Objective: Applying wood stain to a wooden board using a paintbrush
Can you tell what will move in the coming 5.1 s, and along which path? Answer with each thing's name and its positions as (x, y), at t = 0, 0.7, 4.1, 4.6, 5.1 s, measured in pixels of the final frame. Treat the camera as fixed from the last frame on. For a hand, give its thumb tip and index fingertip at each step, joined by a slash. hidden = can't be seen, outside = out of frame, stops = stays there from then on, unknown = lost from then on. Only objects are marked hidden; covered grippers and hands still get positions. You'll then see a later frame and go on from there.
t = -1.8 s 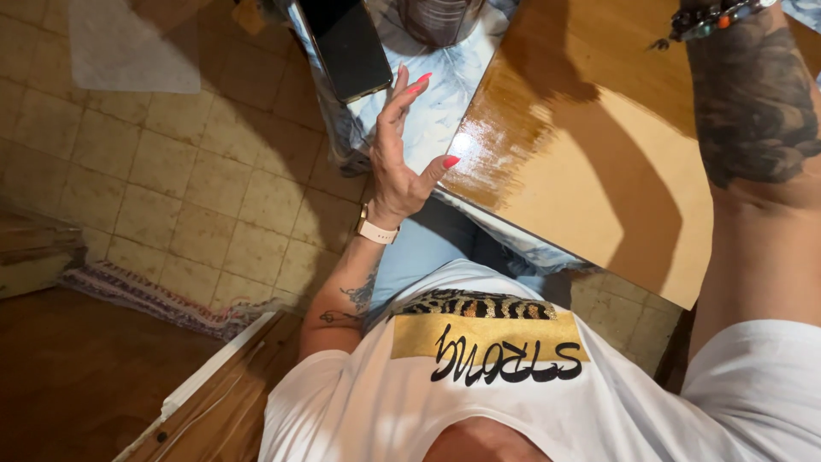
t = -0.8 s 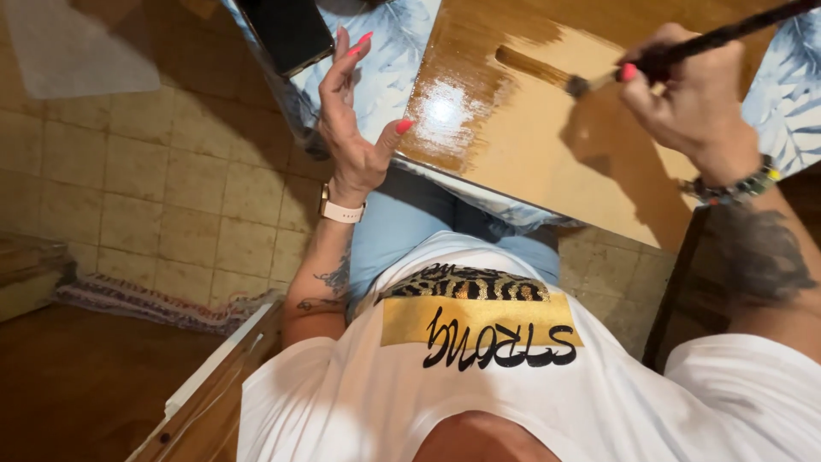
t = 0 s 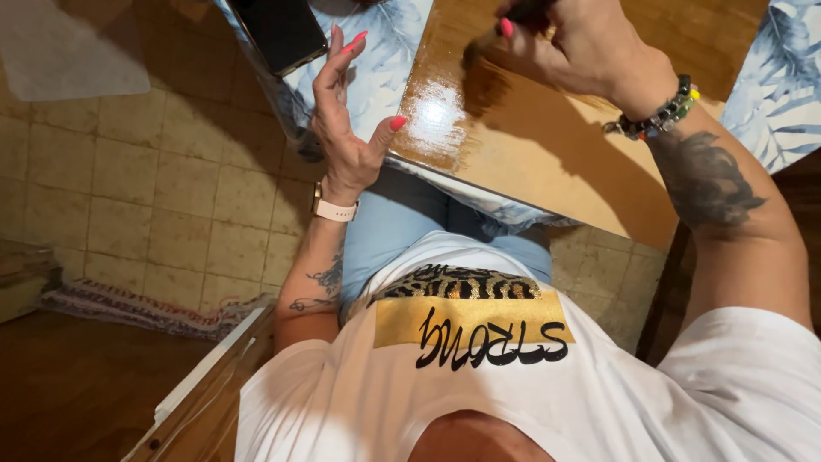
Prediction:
black-handled paintbrush: (523, 10) (591, 41) (594, 22) (611, 24) (597, 23)
right hand: (522, 31)/(509, 40) (553, 60)/(553, 66) (567, 34)/(567, 35) (592, 40)/(602, 26) (575, 34)/(585, 39)

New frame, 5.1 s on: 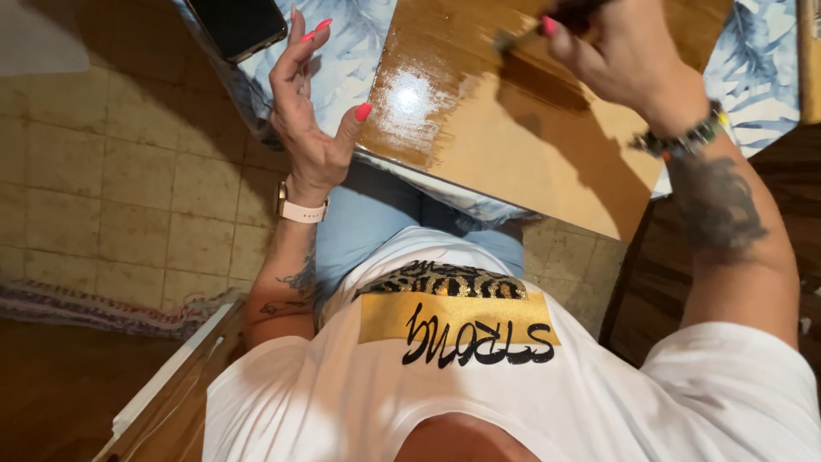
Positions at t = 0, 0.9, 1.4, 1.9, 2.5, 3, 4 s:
black-handled paintbrush: (575, 12) (626, 35) (654, 47) (576, 18) (576, 10) (656, 36) (515, 19)

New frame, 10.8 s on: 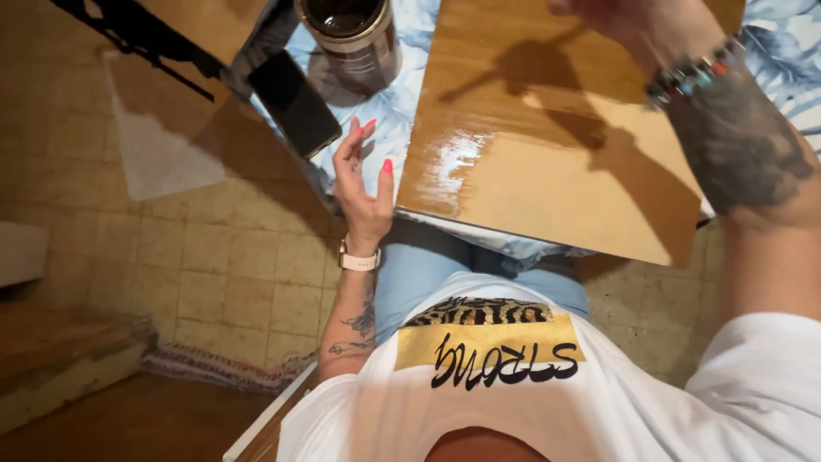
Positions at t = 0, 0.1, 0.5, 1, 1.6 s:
black-handled paintbrush: hidden hidden (710, 82) (602, 56) (667, 68)

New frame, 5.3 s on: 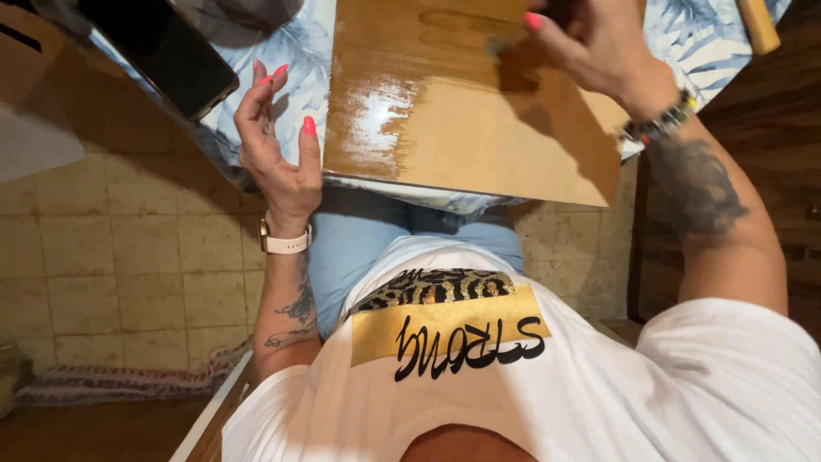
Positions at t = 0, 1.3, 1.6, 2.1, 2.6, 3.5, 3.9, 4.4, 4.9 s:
black-handled paintbrush: (554, 13) (703, 46) (720, 45) (714, 39) (724, 40) (727, 41) (729, 35) (750, 39) (751, 37)
left hand: (304, 122)/(269, 82) (318, 113)/(285, 74) (319, 103)/(286, 65) (316, 100)/(286, 60) (316, 87)/(285, 57) (322, 84)/(292, 56) stops
right hand: (532, 16)/(545, 9) (712, 20)/(708, 29) (691, 36)/(683, 38) (695, 15)/(693, 51) (694, 18)/(689, 52) (706, 17)/(700, 50) (713, 11)/(704, 48) (740, 11)/(725, 51) (738, 10)/(717, 52)

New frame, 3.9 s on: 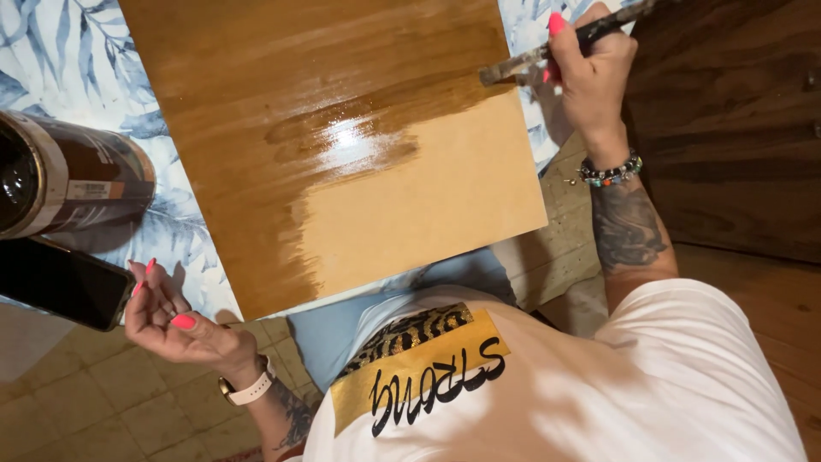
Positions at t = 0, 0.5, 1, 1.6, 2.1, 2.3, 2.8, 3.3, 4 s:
black-handled paintbrush: (590, 32) (614, 29) (614, 26) (571, 14) (286, 93) (306, 84) (589, 18) (285, 78) (490, 16)
left hand: (178, 315)/(145, 292) (178, 315)/(145, 293) (180, 318)/(147, 296) (181, 330)/(143, 300) (148, 355)/(120, 317) (146, 358)/(118, 320) (151, 343)/(121, 313) (161, 350)/(125, 319) (141, 362)/(104, 332)
right hand: (562, 15)/(571, 52) (589, 6)/(596, 45) (587, 6)/(587, 50) outside/(560, 42) (261, 120)/(262, 114) (280, 114)/(285, 107) (554, 26)/(557, 22) (250, 127)/(256, 116) (446, 44)/(454, 39)

